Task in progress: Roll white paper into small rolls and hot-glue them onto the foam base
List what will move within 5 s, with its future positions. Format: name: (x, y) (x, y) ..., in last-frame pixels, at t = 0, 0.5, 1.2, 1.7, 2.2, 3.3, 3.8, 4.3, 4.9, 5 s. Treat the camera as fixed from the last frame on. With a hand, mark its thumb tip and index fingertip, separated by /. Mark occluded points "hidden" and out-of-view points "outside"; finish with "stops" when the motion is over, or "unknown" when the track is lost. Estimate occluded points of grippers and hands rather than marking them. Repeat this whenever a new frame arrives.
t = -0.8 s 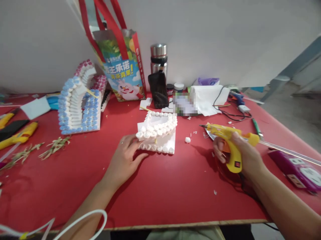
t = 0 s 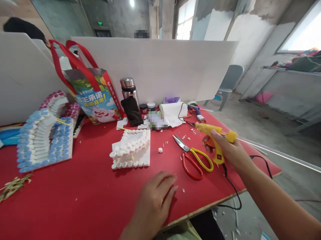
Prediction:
yellow hot glue gun: (216, 137) (207, 141) (208, 141) (208, 140) (209, 141) (209, 141) (211, 141) (211, 142) (190, 146) (183, 145)
small white paper roll: (160, 150) (160, 150) (160, 150) (160, 150) (160, 150) (160, 150) hidden hidden (147, 181) (147, 177)
left hand: (173, 188)/(178, 182) (143, 182)/(144, 185) (145, 145)/(139, 140) (136, 151)/(133, 149) (124, 157)/(135, 156) unknown
right hand: (209, 134)/(205, 145) (201, 137)/(202, 146) (205, 136)/(202, 145) (205, 136)/(202, 144) (205, 137)/(202, 144) (205, 137)/(203, 144) (207, 137)/(204, 145) (207, 139)/(204, 144) (190, 139)/(182, 150) (182, 138)/(174, 149)

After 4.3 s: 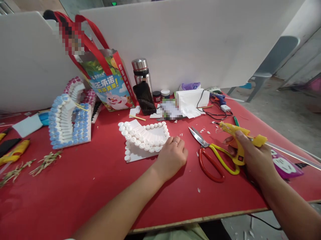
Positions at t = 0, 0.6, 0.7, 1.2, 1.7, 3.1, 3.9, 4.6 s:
yellow hot glue gun: (240, 138) (215, 142) (205, 141) (197, 135) (204, 145) (204, 145) (202, 151) (201, 152)
small white paper roll: hidden (158, 173) (157, 168) (176, 162) (166, 153) (170, 153) (166, 148) (167, 148)
left hand: (180, 149)/(181, 154) (158, 172)/(165, 170) (157, 169)/(164, 168) (178, 162)/(180, 164) (167, 152)/(169, 149) (171, 158)/(169, 143) (166, 149)/(166, 144) (167, 150)/(166, 145)
right hand: (235, 134)/(228, 140) (216, 133)/(202, 146) (205, 131)/(192, 143) (196, 126)/(185, 135) (206, 137)/(194, 151) (206, 136)/(195, 152) (201, 146)/(196, 164) (198, 148)/(197, 166)

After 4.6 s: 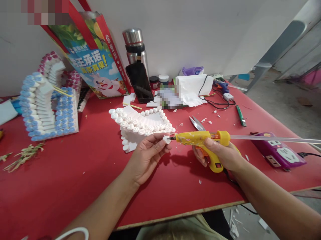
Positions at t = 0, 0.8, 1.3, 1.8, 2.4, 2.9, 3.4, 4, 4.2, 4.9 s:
yellow hot glue gun: (207, 143) (207, 144) (210, 141) (208, 143) (207, 143) (209, 140) (216, 133) stops
small white paper roll: (167, 139) (165, 137) (165, 139) (167, 140) (164, 137) (164, 138) (153, 148) (127, 151) (132, 147) (129, 147)
left hand: (167, 141)/(165, 135) (165, 141)/(162, 135) (166, 142)/(163, 136) (166, 143)/(164, 136) (165, 141)/(161, 135) (164, 141)/(161, 136) (153, 150)/(152, 144) (127, 156)/(129, 149) (131, 152)/(134, 148) (134, 148)/(129, 151)
right hand: (204, 139)/(201, 159) (205, 141)/(202, 159) (209, 135)/(203, 154) (208, 139)/(200, 155) (207, 140)/(201, 157) (207, 136)/(202, 155) (219, 124)/(205, 145) stops

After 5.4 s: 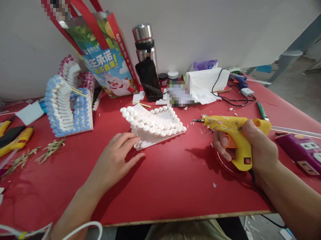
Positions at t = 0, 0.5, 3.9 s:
yellow hot glue gun: (237, 132) (236, 133) (249, 111)
left hand: (143, 152)/(142, 140) (142, 148)/(147, 145) (122, 146)/(115, 157)
right hand: (245, 121)/(227, 146) (243, 122)/(226, 146) (233, 116)/(238, 122)

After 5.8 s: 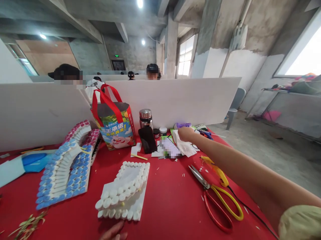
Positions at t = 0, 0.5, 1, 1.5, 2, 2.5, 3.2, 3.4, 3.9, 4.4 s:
white tissue sheet: (185, 144) (186, 137) (187, 137) (183, 135) (183, 135) (183, 135) (183, 135) (183, 135) (184, 134) (186, 128)
thin black cable: (196, 141) (196, 141) (196, 141) (196, 141) (174, 135) (194, 143) (198, 146) stops
right hand: (176, 140)/(176, 136) (183, 147)/(182, 143) (181, 138)/(181, 137) unknown

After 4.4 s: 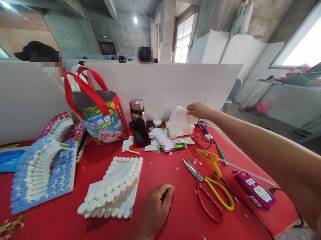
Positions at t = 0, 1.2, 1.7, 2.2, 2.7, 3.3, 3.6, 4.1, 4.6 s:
white tissue sheet: (181, 122) (167, 235) (171, 225) (168, 226) (169, 219) (172, 219) (171, 217) (173, 233) (173, 197)
smartphone with lit screen: (164, 141) (164, 141) (165, 141) (164, 143) (165, 147) (167, 149) stops
left hand: (173, 187)/(174, 197) (147, 178)/(159, 167) (164, 182)/(166, 180) (165, 183)/(167, 179) (165, 183)/(167, 181) (168, 185)/(169, 181) (168, 186)/(169, 181) (173, 200)/(173, 180) (160, 180)/(152, 166)
right hand: (189, 115)/(189, 116) (165, 178)/(167, 179) (168, 151)/(172, 137) (164, 151)/(168, 135) (171, 142)/(167, 134) (183, 140)/(178, 138) (177, 141)/(174, 137) (177, 179)/(177, 178) (185, 171)/(181, 165)

